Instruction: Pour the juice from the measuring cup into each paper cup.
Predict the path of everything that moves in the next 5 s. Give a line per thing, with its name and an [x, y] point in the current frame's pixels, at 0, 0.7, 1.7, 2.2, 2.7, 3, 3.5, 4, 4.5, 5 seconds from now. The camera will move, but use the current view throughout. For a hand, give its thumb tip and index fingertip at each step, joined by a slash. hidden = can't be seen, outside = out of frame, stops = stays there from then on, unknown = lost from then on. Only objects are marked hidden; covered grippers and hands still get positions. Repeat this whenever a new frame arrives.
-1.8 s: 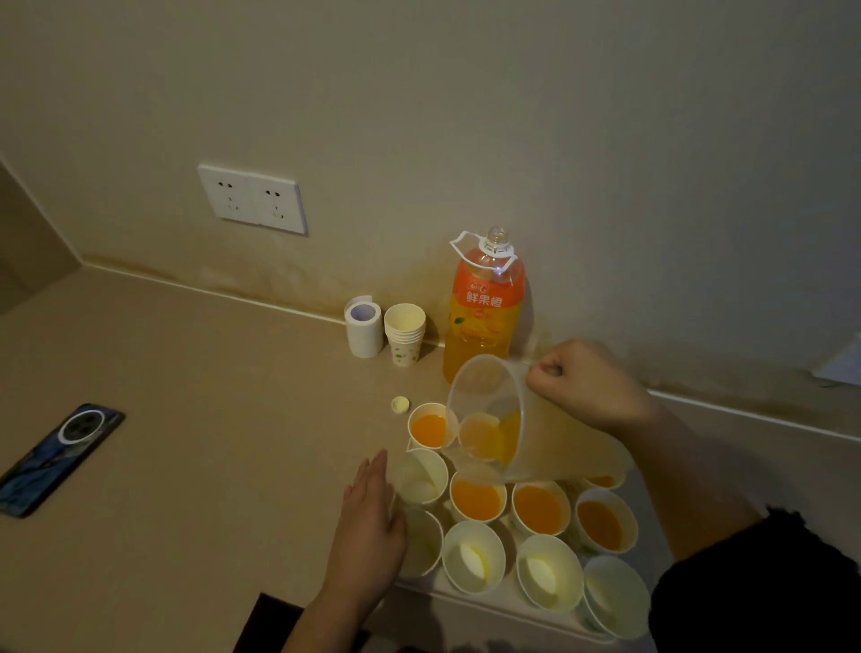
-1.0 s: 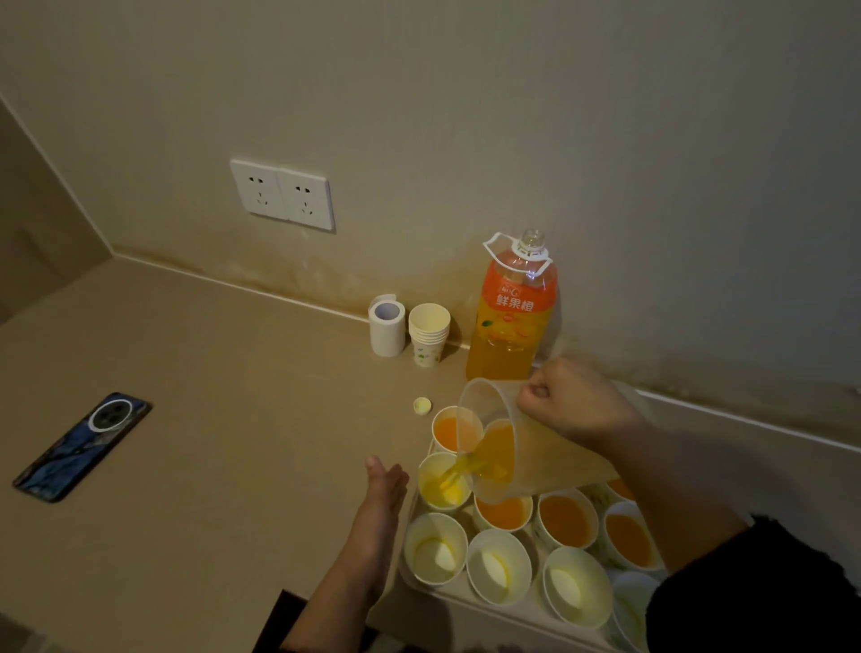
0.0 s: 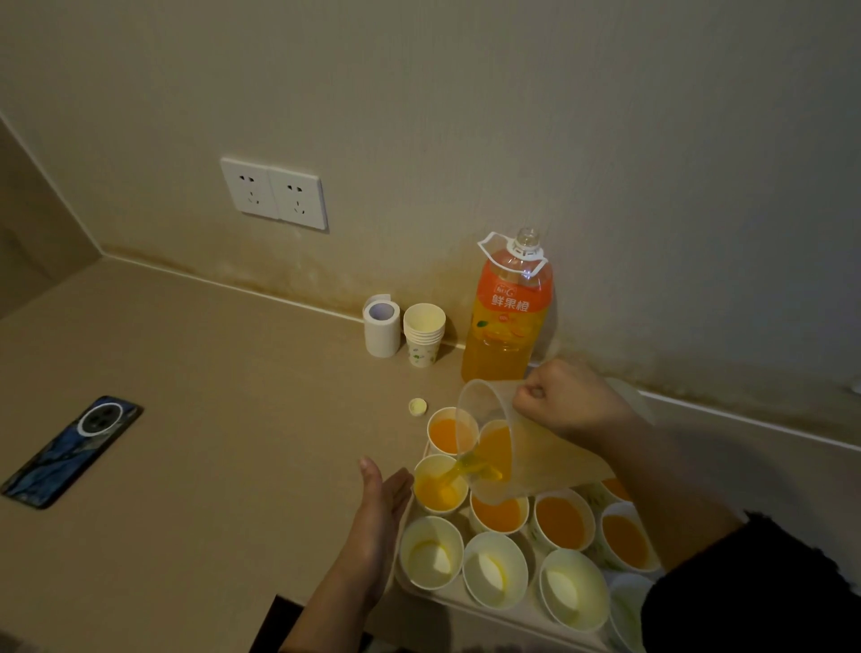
clear plastic measuring cup: [541, 442] [539, 439] [538, 439] [534, 433] [539, 421] [546, 413] [643, 397] [726, 496] [765, 552] [808, 593]
left hand: [371, 458]/[414, 468] [374, 452]/[410, 467] [377, 449]/[412, 464] [379, 448]/[412, 458] [382, 441]/[413, 450] [381, 439]/[411, 447] [387, 411]/[427, 415] [436, 418]/[471, 430] [456, 416]/[490, 431] [506, 418]/[527, 437]
right hand: [516, 389]/[540, 413] [511, 388]/[535, 411] [507, 388]/[533, 411] [515, 380]/[536, 404] [539, 367]/[566, 392] [556, 357]/[585, 383] [689, 332]/[735, 372] [750, 420]/[799, 462] [793, 486]/[823, 530] [801, 520]/[842, 560]

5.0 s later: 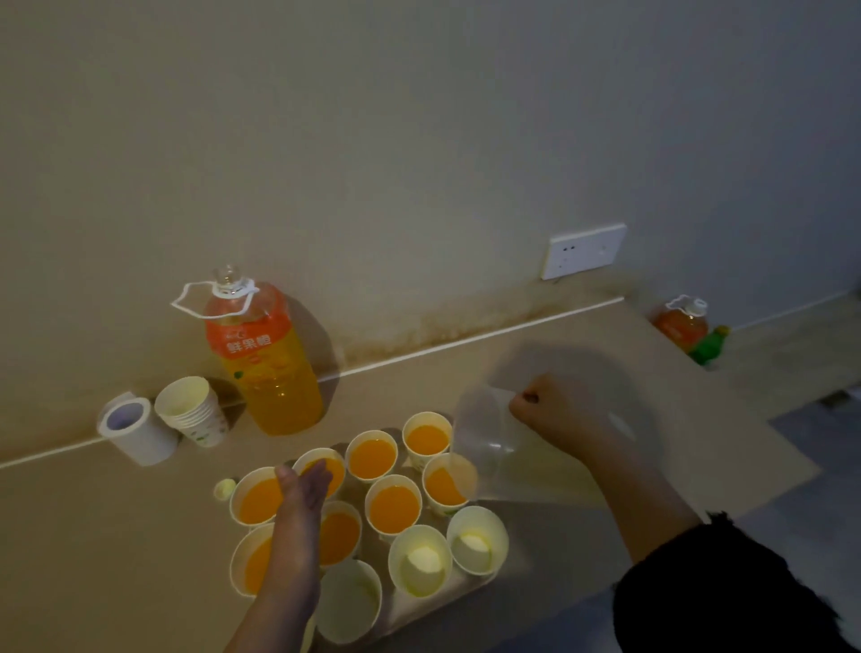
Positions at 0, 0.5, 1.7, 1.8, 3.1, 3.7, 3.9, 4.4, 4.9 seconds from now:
clear plastic measuring cup: [538, 451] [537, 455] [532, 447] [533, 447] [513, 414] [510, 405] [510, 401] [511, 400] [509, 409]
left hand: [283, 461]/[327, 459] [284, 457]/[330, 454] [273, 468]/[320, 462] [274, 467]/[322, 463] [260, 465]/[310, 455] stops
right hand: [519, 401]/[542, 417] [506, 406]/[528, 425] [496, 397]/[519, 419] [500, 399]/[523, 418] [486, 358]/[497, 383] [473, 357]/[486, 378] [472, 360]/[485, 378] [472, 359]/[485, 376] [484, 353]/[498, 377]

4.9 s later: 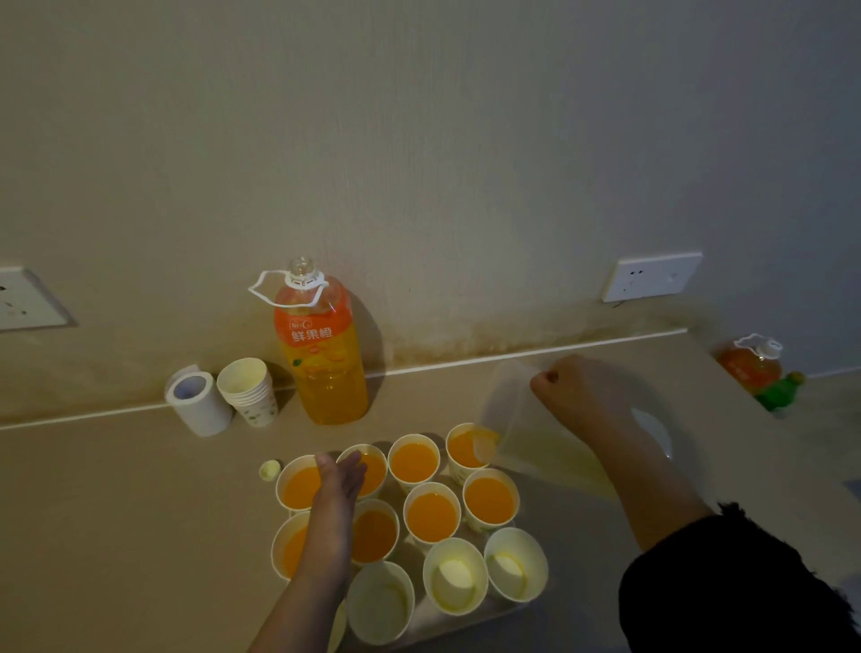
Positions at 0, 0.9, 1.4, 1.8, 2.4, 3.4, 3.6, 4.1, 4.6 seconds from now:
clear plastic measuring cup: [568, 434] [534, 460] [493, 479] [456, 488] [445, 488] [444, 483] [448, 479] [433, 473] [380, 482]
left hand: [320, 449]/[363, 448] [290, 479]/[340, 467] [243, 520]/[302, 497] [201, 560]/[267, 528] [177, 574]/[251, 535] [178, 564]/[253, 528] [188, 555]/[257, 521] [185, 549]/[249, 520] [193, 548]/[247, 530]
right hand: [546, 372]/[560, 400] [546, 392]/[576, 411] [491, 411]/[520, 431] [432, 424]/[458, 449] [402, 433]/[430, 459] [403, 430]/[429, 454] [415, 420]/[440, 443] [412, 409]/[435, 430] [338, 427]/[362, 455]

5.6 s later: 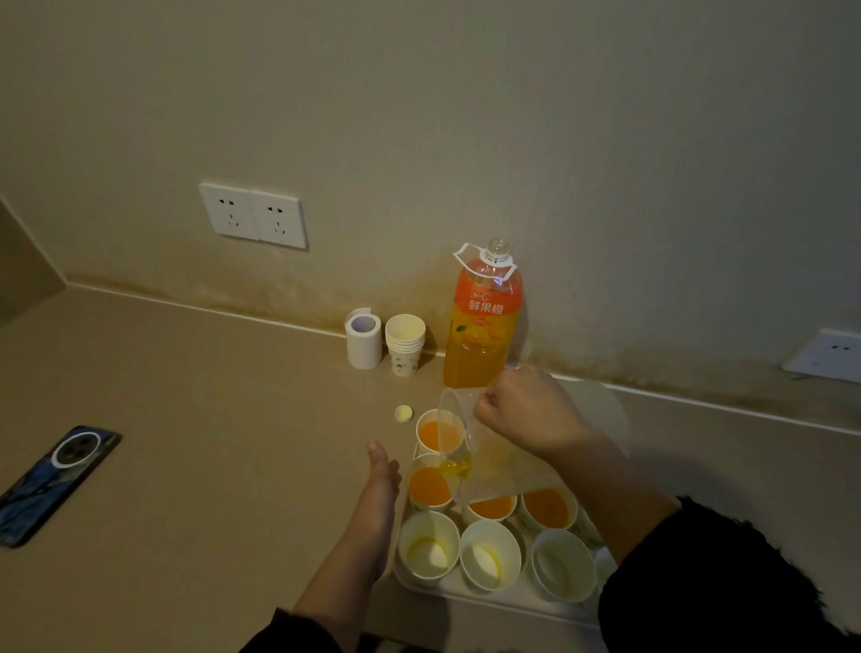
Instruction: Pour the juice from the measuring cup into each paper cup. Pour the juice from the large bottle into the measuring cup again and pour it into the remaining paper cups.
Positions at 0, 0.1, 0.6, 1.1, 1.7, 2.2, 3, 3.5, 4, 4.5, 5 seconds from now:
clear plastic measuring cup: [526, 442] [526, 441] [537, 433] [580, 387] [625, 310] [570, 349] stops
large orange juice bottle: [483, 322] [483, 322] [483, 322] [483, 322] [483, 322] [483, 322] [483, 322] [483, 322] [484, 324] [494, 309] [522, 248]
left hand: [374, 441]/[398, 457] [375, 440]/[399, 456] [383, 390]/[420, 401] [424, 294]/[457, 316] [487, 221]/[511, 249] [485, 234]/[510, 255] [475, 246]/[493, 267] [466, 289]/[480, 287] [477, 310]/[479, 295] [490, 303]/[474, 282] [564, 262]/[493, 210]
right hand: [480, 391]/[498, 417] [480, 390]/[498, 417] [510, 377]/[533, 404] [604, 320]/[635, 337] [670, 300]/[660, 315] [596, 363]/[596, 365] [636, 342]/[635, 357] [464, 273]/[478, 254] [470, 238]/[473, 264] [513, 178]/[500, 202] [595, 13]/[580, 47]

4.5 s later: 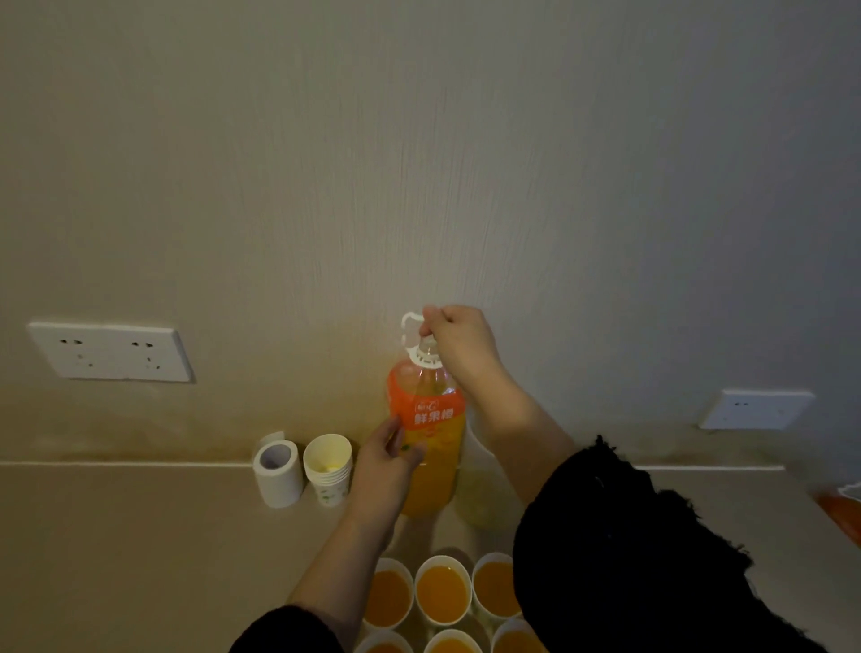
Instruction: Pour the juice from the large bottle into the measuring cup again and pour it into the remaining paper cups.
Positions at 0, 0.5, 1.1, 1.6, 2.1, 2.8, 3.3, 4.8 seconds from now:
large orange juice bottle: [426, 431] [449, 378] [446, 407] [406, 428] [383, 431] [375, 435] [372, 436] [366, 434]
left hand: [422, 442]/[401, 411] [500, 408]/[411, 342] [495, 427]/[440, 345] [452, 456]/[422, 364] [423, 460]/[409, 366] [411, 463]/[406, 371] stops
right hand: [428, 304]/[417, 331] [492, 163]/[483, 201] [535, 279]/[530, 306] [533, 372]/[525, 358] [474, 431]/[511, 366] [469, 448]/[473, 417] [464, 454]/[468, 421] [460, 452]/[464, 422]

